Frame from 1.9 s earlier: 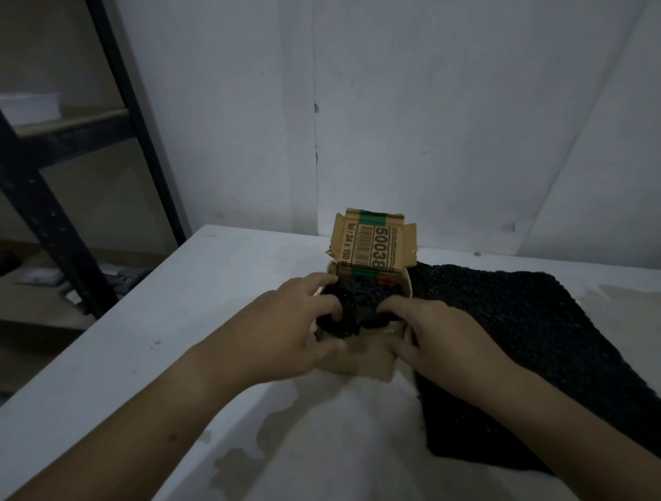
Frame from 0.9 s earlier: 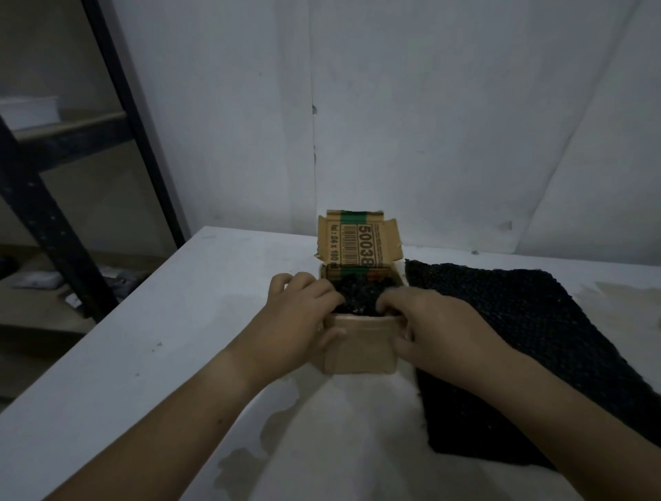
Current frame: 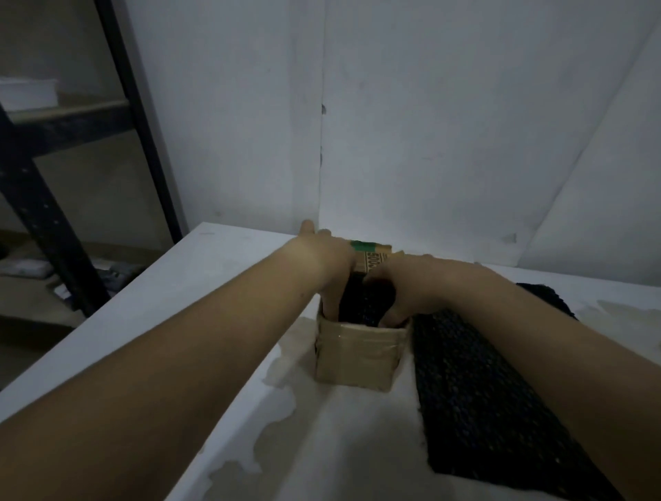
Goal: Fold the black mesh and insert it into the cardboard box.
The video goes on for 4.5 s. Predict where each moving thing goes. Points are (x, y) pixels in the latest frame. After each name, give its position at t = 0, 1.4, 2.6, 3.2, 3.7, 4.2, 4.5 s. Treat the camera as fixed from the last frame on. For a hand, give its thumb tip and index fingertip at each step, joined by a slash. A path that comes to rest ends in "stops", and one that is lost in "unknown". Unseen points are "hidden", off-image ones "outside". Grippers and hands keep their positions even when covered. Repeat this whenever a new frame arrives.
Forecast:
black mesh sheet: (483, 377) (483, 377) (483, 377) (520, 317) (465, 296) (351, 320) (333, 312)
left hand: (341, 310)/(342, 278) (328, 299)/(328, 278) (488, 420)/(505, 398) (468, 429)/(450, 373) (406, 361)/(419, 366) (326, 244)/(339, 244) (305, 245)/(300, 236)
right hand: (375, 327)/(362, 276) (386, 354)/(411, 344) (520, 436)/(512, 360) (599, 363)/(589, 374) (496, 263)/(466, 266) (390, 286)/(411, 242) (397, 296)/(400, 275)

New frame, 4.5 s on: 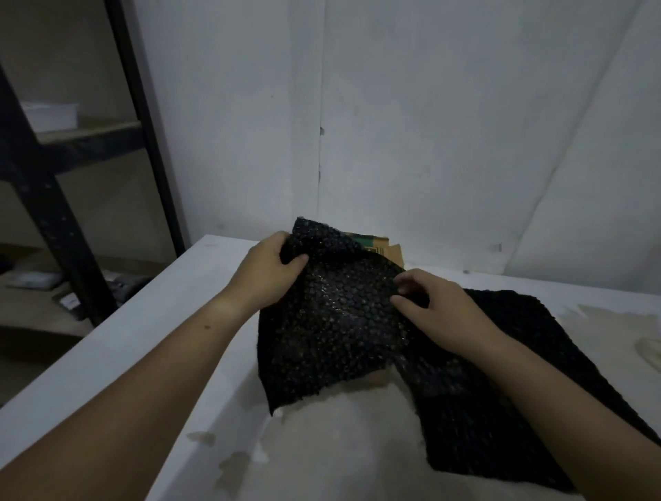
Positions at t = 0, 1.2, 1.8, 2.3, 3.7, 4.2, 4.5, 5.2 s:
black mesh sheet: (333, 313) (359, 323) (354, 331) (354, 330) (361, 319) (367, 316) (366, 316) (358, 312)
left hand: (307, 252)/(302, 244) (343, 312)/(355, 266) (350, 313)/(339, 297) (355, 313)/(340, 308) (358, 310)/(342, 309) (359, 310)/(341, 312) (356, 311)/(341, 313) (353, 320)/(349, 292)
right hand: (391, 298)/(393, 279) (384, 301)/(374, 287) (385, 302)/(377, 281) (373, 314)/(367, 297) (382, 307)/(384, 291) (401, 320)/(381, 316) (375, 351)/(405, 350) (382, 350)/(390, 343)

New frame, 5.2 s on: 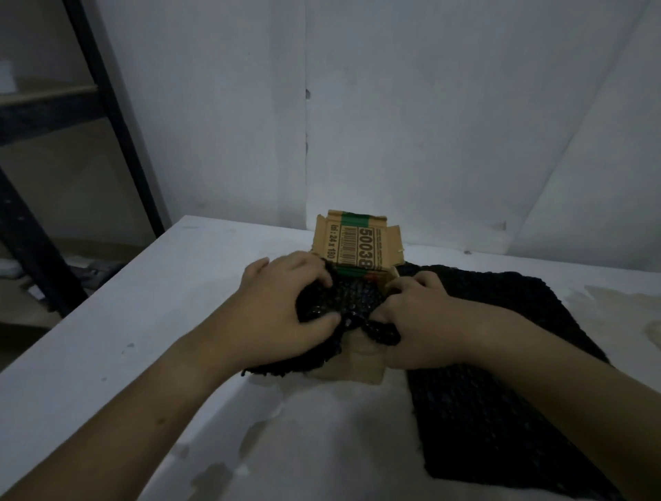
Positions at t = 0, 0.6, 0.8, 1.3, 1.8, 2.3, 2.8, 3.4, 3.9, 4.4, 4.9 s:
black mesh sheet: (348, 307) (345, 301) (344, 301) (344, 300) (320, 307) (341, 298) (333, 286) (332, 293) (327, 297) (347, 308) (338, 309)
left hand: (342, 317)/(338, 284) (324, 306)/(328, 310) (318, 317)/(326, 317) (336, 313)/(330, 331) (289, 336)/(288, 295) (319, 309)/(306, 283) (304, 290)/(308, 308) (320, 311)/(318, 300) (318, 309)/(314, 301) (321, 296)/(316, 303) (320, 310)/(310, 305)
right hand: (375, 348)/(385, 339) (371, 338)/(397, 346) (373, 338)/(379, 330) (354, 346)/(373, 353) (372, 345)/(368, 342) (371, 344)/(366, 341) (352, 343)/(327, 298) (348, 345)/(321, 304) (338, 302)/(322, 289) (322, 291)/(315, 288) (316, 294)/(323, 292)

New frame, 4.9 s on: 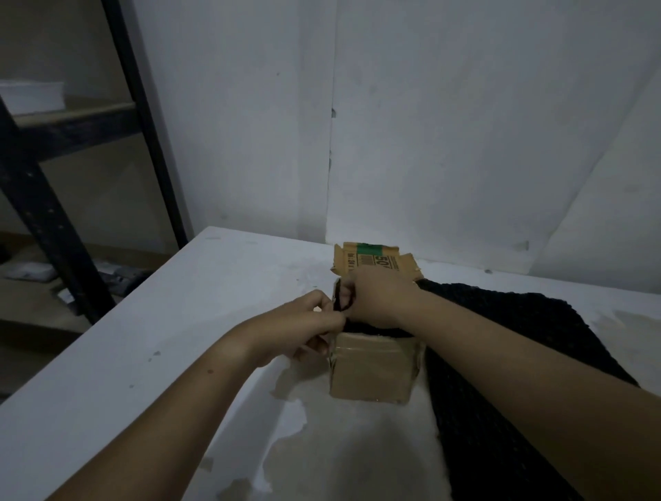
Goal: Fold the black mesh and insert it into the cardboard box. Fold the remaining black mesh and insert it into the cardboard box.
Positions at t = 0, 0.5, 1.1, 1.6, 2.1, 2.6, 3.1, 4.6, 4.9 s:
black mesh sheet: (362, 326) (351, 313) (376, 312) (347, 317) (392, 323) (392, 323) (392, 323) hidden hidden
black mesh sheet: (496, 408) (496, 408) (496, 408) (496, 408) (496, 408) (496, 408) (634, 428) (390, 339) (385, 325)
left hand: (345, 327)/(335, 322) (332, 337)/(337, 331) (349, 325)/(346, 327) (331, 329)/(332, 331) (364, 308)/(350, 283) (530, 478)/(504, 394) (529, 375)/(551, 380) (390, 335)/(384, 297) (393, 323)/(375, 327)
right hand: (339, 310)/(346, 308) (345, 338)/(343, 305) (365, 330)/(355, 300) (339, 336)/(346, 313) (431, 310)/(416, 270) (592, 464)/(582, 389) (620, 420)/(623, 441) (389, 313)/(404, 310) (386, 309)/(399, 303)

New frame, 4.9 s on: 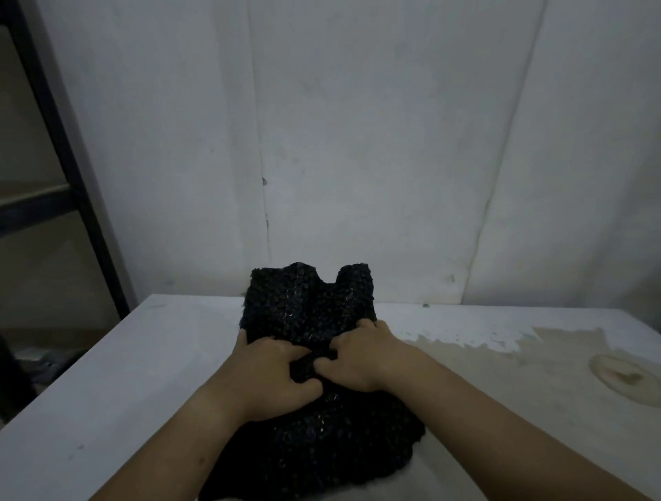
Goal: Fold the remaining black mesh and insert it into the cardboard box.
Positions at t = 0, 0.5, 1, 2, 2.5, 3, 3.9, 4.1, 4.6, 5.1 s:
black mesh sheet: (310, 377) (313, 368) (324, 371) (321, 396) (322, 396) (327, 393) (318, 396) (314, 397) (321, 398) (311, 398)
left hand: (319, 374)/(308, 379) (322, 379)/(321, 357) (319, 382)/(312, 361) (325, 377)/(301, 392) (325, 374)/(307, 378) (302, 372)/(289, 327) (312, 363)/(302, 368) (300, 338)/(299, 356) (288, 354)/(306, 339) (298, 343)/(301, 335)
right hand: (316, 360)/(334, 351) (326, 367)/(341, 352) (355, 363)/(357, 360) (349, 374)/(344, 363) (348, 341)/(333, 308) (351, 368)/(355, 359) (327, 365)/(319, 321) (323, 369)/(311, 330) (329, 386)/(304, 339) (332, 377)/(322, 342)

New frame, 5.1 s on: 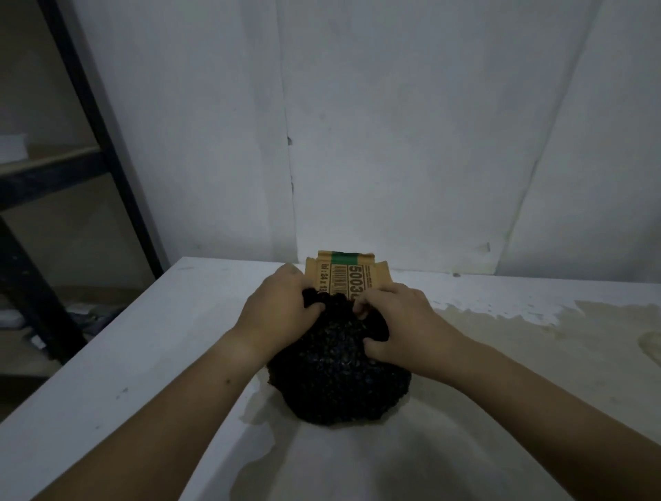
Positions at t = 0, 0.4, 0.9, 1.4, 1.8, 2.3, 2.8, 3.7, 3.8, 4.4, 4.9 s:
left hand: (324, 305)/(328, 298) (317, 311)/(309, 309) (313, 312)/(308, 309) (313, 298)/(323, 308) (316, 310)/(312, 305) (316, 311)/(308, 316) (329, 356)/(321, 322) (342, 369)/(333, 322) (340, 362)/(330, 323) (335, 335)/(326, 326) (335, 337)/(325, 324)
right hand: (360, 340)/(349, 305) (363, 342)/(325, 298) (363, 345)/(324, 313) (363, 348)/(321, 312) (363, 333)/(365, 317) (362, 343)/(365, 332) (395, 340)/(392, 325) (360, 339)/(384, 344) (357, 338)/(379, 345) (385, 334)/(380, 318) (364, 343)/(397, 361)

